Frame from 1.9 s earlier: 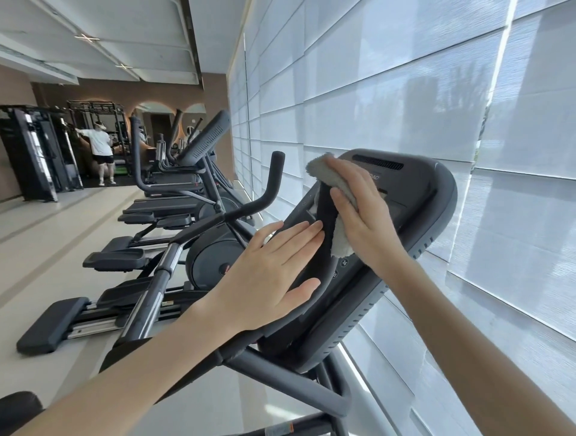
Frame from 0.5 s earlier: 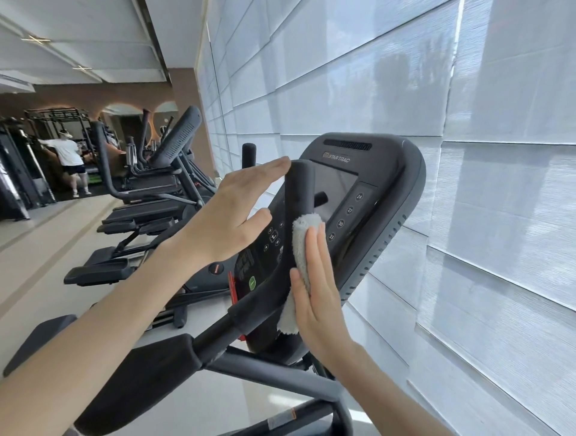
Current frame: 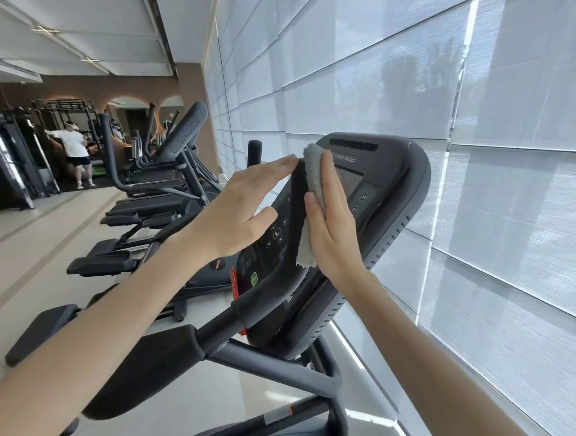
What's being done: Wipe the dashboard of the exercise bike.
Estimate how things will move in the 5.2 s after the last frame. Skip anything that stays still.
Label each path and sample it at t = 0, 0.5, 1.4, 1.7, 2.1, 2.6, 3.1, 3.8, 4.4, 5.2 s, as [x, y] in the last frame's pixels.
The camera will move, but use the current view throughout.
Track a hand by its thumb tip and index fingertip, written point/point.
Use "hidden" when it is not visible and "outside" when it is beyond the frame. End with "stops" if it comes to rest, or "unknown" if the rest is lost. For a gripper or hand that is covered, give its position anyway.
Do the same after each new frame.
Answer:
small gray cleaning cloth: [312, 184] [306, 188] [283, 227] [299, 206] [293, 241] [301, 224] [295, 195] [288, 245] [293, 228] [313, 239]
left hand: [268, 206]/[294, 158] [265, 205]/[295, 159] [262, 190]/[300, 160] [268, 187]/[297, 157] [270, 190]/[297, 157] [271, 184]/[300, 154] [268, 182]/[299, 151] [267, 185]/[297, 151] [254, 193]/[294, 162] [264, 215]/[292, 163]
right hand: [310, 194]/[326, 155] [308, 199]/[322, 155] [275, 251]/[280, 221] [308, 222]/[296, 203] [290, 263]/[292, 242] [290, 250]/[290, 236] [282, 227]/[289, 227] [276, 268]/[286, 250] [295, 248]/[297, 224] [308, 245]/[323, 211]

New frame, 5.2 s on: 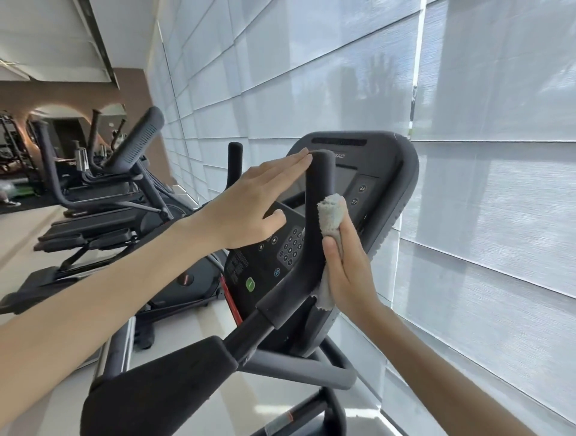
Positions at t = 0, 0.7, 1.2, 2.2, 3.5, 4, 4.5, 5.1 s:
small gray cleaning cloth: [329, 230] [333, 220] [305, 261] [249, 313] [253, 236] [298, 172] [264, 273] [251, 298]
left hand: [279, 210]/[306, 154] [282, 211]/[307, 154] [283, 203]/[308, 153] [144, 391]/[186, 379] [140, 383]/[186, 378] [145, 376]/[184, 376] stops
right hand: [327, 236]/[335, 201] [325, 223]/[325, 203] [300, 266]/[322, 232] [239, 325]/[248, 309] [244, 233]/[263, 232] [282, 203]/[312, 206] [247, 279]/[274, 298] [241, 308]/[250, 314]

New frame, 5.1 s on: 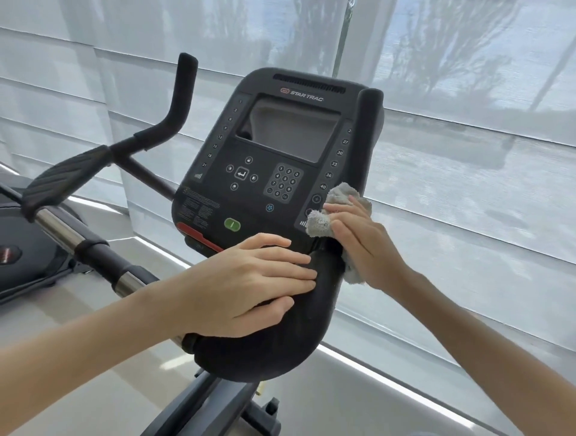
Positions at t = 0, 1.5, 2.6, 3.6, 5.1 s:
small gray cleaning cloth: [333, 216] [333, 304] [320, 289] [319, 256] [331, 292]
left hand: [292, 293]/[311, 286] [257, 376]/[264, 337] [247, 387]/[264, 345] [226, 393]/[243, 354] [202, 397]/[223, 350]
right hand: [335, 223]/[321, 232] [325, 336]/[306, 300] [322, 282]/[317, 265] [309, 255]/[306, 243] [323, 255]/[310, 244]

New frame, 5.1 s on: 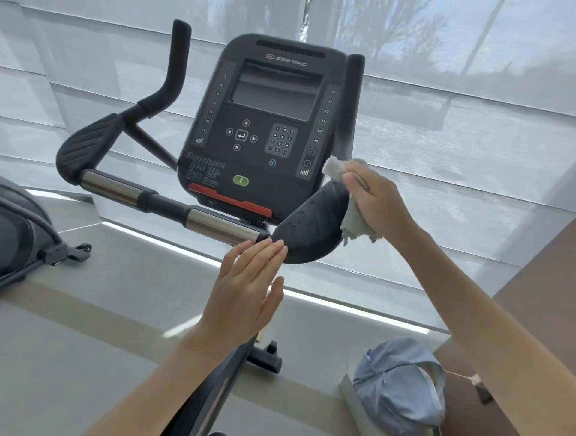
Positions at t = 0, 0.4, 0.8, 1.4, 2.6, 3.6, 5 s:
small gray cleaning cloth: [351, 200] [324, 192] [316, 234] [332, 190] [304, 219] [329, 195] [374, 229]
left hand: [281, 271]/[284, 247] [278, 274]/[281, 250] [276, 277]/[278, 250] [266, 277]/[267, 249] [248, 272]/[253, 241] [254, 263]/[259, 240] [269, 259]/[267, 236]
right hand: [345, 175]/[333, 171] [305, 213]/[297, 206] [317, 245]/[302, 240] [324, 204]/[316, 194] [282, 248]/[274, 233] [311, 178]/[321, 191] [391, 195]/[381, 200]

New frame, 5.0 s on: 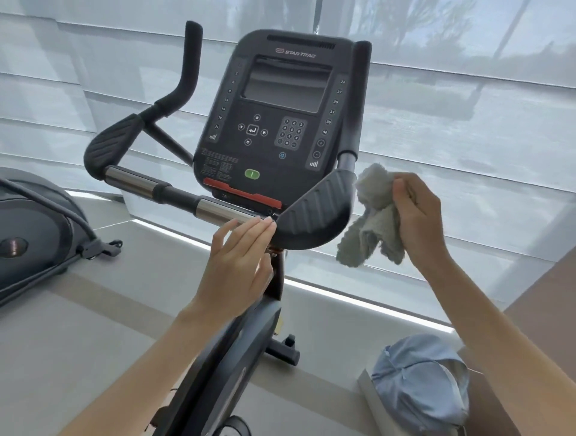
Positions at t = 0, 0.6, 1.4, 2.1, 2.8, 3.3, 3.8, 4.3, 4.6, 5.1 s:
small gray cleaning cloth: [374, 214] [344, 206] [272, 267] [309, 217] [326, 173] [273, 196] [246, 210] [233, 210] [240, 206] [229, 203]
left hand: [270, 244]/[270, 224] [265, 246]/[272, 223] [231, 245]/[257, 224] [252, 259]/[261, 235] [182, 236]/[180, 205] [176, 220]/[185, 197] stops
right hand: [392, 180]/[381, 185] [354, 199]/[351, 183] [264, 256]/[293, 229] [286, 238]/[285, 222] [296, 189]/[298, 191] [239, 201]/[227, 218] [220, 191]/[213, 199] [197, 190]/[200, 193] [216, 210]/[209, 196] [208, 208]/[198, 191]

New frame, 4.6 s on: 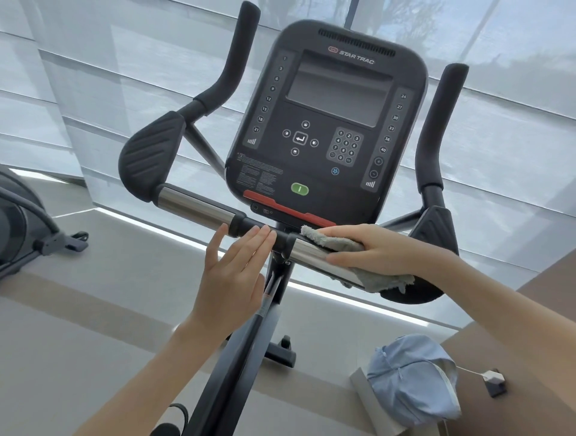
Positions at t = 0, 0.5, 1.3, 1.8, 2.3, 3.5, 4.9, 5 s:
small gray cleaning cloth: [351, 253] [333, 247] [364, 262] [312, 251] [350, 271] [315, 260] [333, 260] [332, 262]
left hand: [254, 260]/[266, 233] [257, 262]/[268, 234] [255, 263]/[267, 233] [255, 263]/[267, 233] [259, 266]/[268, 234] [255, 275]/[269, 234] stops
right hand: [322, 257]/[304, 235] [308, 251]/[288, 227] [331, 258]/[315, 240] [313, 281]/[295, 256] [361, 293]/[335, 279] [323, 281]/[300, 272] [302, 248]/[305, 241] [310, 277]/[307, 231]

